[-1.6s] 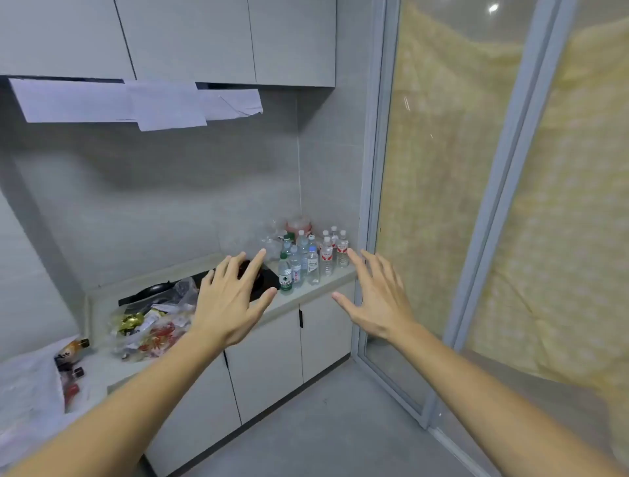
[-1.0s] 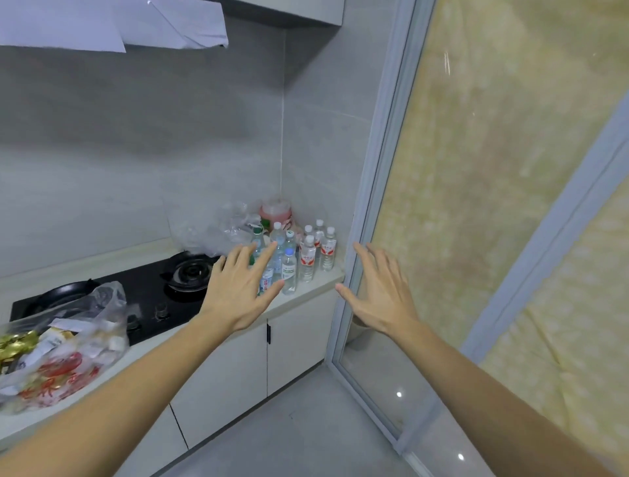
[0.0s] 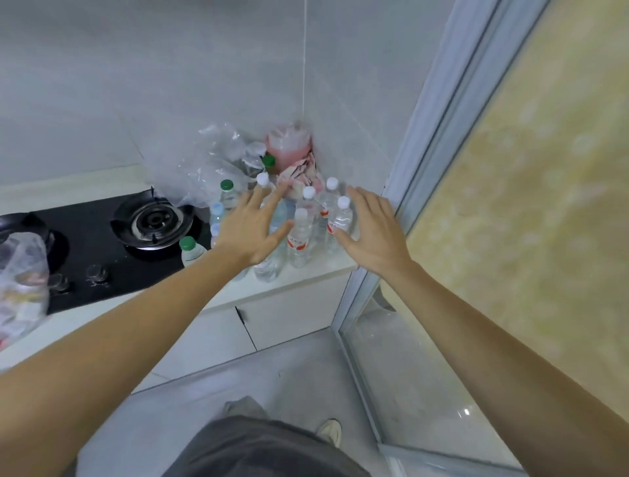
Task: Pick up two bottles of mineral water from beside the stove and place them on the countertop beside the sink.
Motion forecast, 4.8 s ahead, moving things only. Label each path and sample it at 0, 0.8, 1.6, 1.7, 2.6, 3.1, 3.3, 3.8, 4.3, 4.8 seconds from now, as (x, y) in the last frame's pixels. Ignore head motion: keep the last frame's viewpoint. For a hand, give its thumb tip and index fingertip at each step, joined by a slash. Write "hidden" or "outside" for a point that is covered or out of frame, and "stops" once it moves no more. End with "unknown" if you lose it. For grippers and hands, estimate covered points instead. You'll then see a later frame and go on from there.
red-label water bottle with white cap: (300, 239) (300, 239) (302, 234) (300, 229) (195, 252) outside outside hidden hidden hidden
red-label water bottle with white cap: (339, 223) (339, 223) (338, 226) (337, 225) (254, 211) outside outside hidden hidden hidden
left hand: (290, 219)/(282, 183) (309, 226)/(298, 217) (310, 236)/(293, 228) (311, 233)/(293, 227) (209, 246)/(186, 236) outside unknown
right hand: (336, 228)/(352, 190) (336, 224)/(335, 200) (327, 228)/(342, 221) (327, 227)/(340, 221) (233, 201)/(241, 183) outside unknown

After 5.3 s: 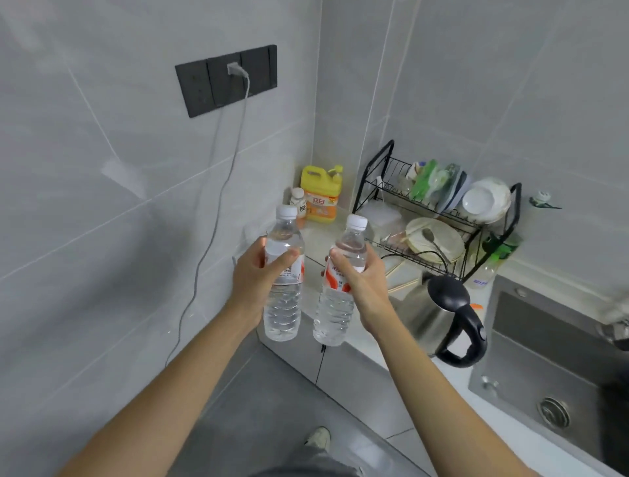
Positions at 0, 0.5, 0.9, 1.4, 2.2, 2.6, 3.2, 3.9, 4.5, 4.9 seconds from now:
red-label water bottle with white cap: (284, 276) (325, 207) (341, 206) (346, 227) (351, 233) (350, 235) (350, 233) (355, 235) stops
red-label water bottle with white cap: (341, 282) (363, 214) (367, 213) (366, 229) (369, 239) stops
left hand: (299, 251)/(288, 248) (338, 186)/(330, 183) (355, 188)/(341, 185) (358, 216)/(348, 210) (363, 218)/(357, 212) (357, 217)/(367, 211) (358, 220)/(359, 210) (365, 221)/(365, 211) (377, 190)/(374, 182) (438, 206)/(454, 183)
right hand: (328, 252)/(339, 243) (353, 190)/(368, 185) (358, 195)/(376, 194) (353, 214)/(370, 214) (364, 226)/(375, 222) (367, 224)/(374, 218) (377, 226)/(381, 217) (374, 225)/(384, 218) (383, 200)/(398, 201) (439, 215)/(469, 208)

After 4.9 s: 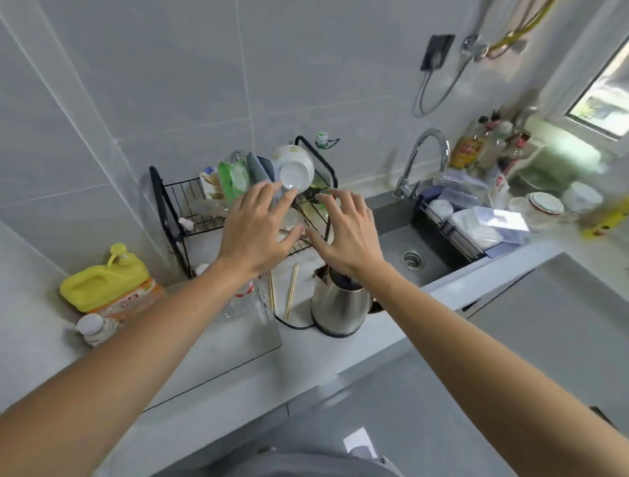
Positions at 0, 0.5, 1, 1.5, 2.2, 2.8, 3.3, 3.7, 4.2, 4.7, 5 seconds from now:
left hand: (302, 222)/(291, 188) (576, 295)/(562, 248) outside outside unknown
right hand: (308, 227)/(320, 200) (596, 304)/(619, 268) outside outside unknown

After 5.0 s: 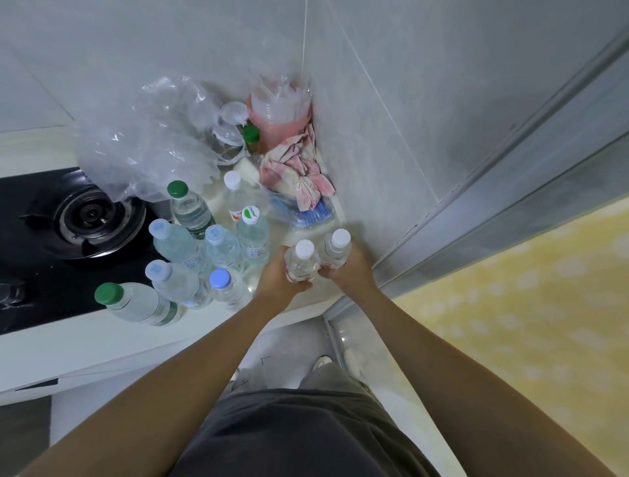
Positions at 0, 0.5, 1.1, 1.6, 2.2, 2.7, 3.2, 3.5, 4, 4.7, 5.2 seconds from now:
red-label water bottle with white cap: (302, 263) (278, 266) (21, 426) hidden hidden hidden hidden hidden hidden hidden hidden
red-label water bottle with white cap: (334, 252) (324, 245) (194, 304) outside hidden hidden hidden hidden hidden hidden hidden
left hand: (312, 286)/(296, 257) (302, 282)/(280, 258) (21, 420)/(46, 368) unknown
right hand: (310, 269)/(329, 251) (313, 271)/(321, 243) (126, 360)/(167, 293) unknown

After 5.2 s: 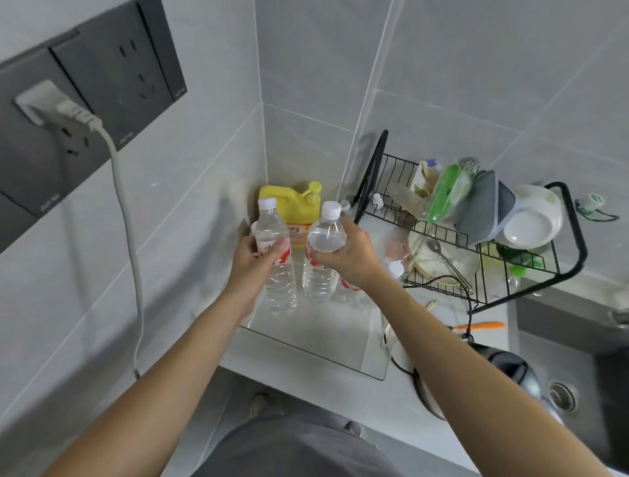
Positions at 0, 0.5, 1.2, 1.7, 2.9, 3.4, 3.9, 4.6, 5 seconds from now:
red-label water bottle with white cap: (274, 256) (290, 252) (303, 257) (306, 258) (321, 272) hidden hidden hidden hidden
red-label water bottle with white cap: (323, 252) (324, 262) (329, 266) (330, 268) hidden hidden hidden hidden hidden
left hand: (288, 240)/(279, 239) (305, 264)/(294, 241) (313, 258)/(308, 243) (309, 255)/(310, 243) (411, 289)/(411, 238) outside unknown
right hand: (310, 255)/(321, 229) (317, 270)/(318, 239) (326, 255)/(331, 238) (329, 256)/(338, 239) (443, 317)/(479, 282) outside unknown

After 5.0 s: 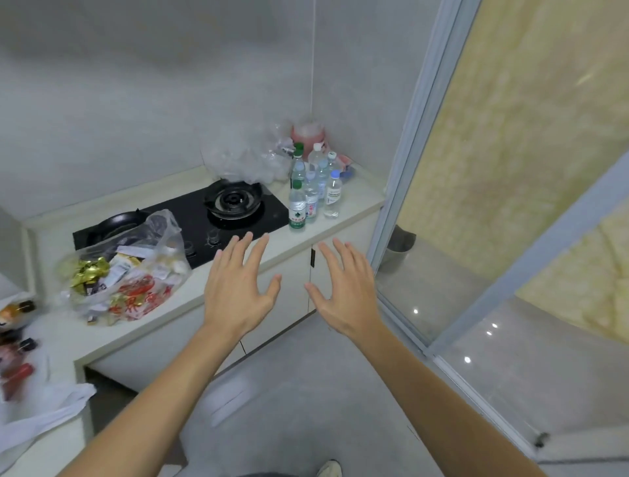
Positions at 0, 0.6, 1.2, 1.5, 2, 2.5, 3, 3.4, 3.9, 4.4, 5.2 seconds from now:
blue-label water bottle with pale blue cap: hidden (320, 180) (320, 180) (320, 180) (319, 181) (321, 177) (322, 131) (305, 104) (247, 195) outside hidden
blue-label water bottle with white-green cap: (332, 164) (332, 164) (332, 164) (332, 164) (331, 170) (334, 167) (342, 120) (335, 83) (269, 158) (122, 417) hidden
left hand: (277, 274)/(263, 236) (318, 201)/(308, 180) (327, 155)/(322, 143) (332, 166)/(324, 160) (331, 177)/(319, 170) (332, 175)/(324, 169) (337, 112)/(322, 112) (313, 74)/(304, 77) (244, 142)/(234, 152) outside unknown
right hand: (309, 281)/(324, 245) (344, 199)/(352, 181) (339, 155)/(341, 143) (337, 166)/(332, 154) (332, 178)/(327, 165) (333, 175)/(330, 165) (339, 123)/(337, 116) (330, 69)/(322, 73) (252, 147)/(241, 145) (56, 461)/(26, 461) unknown

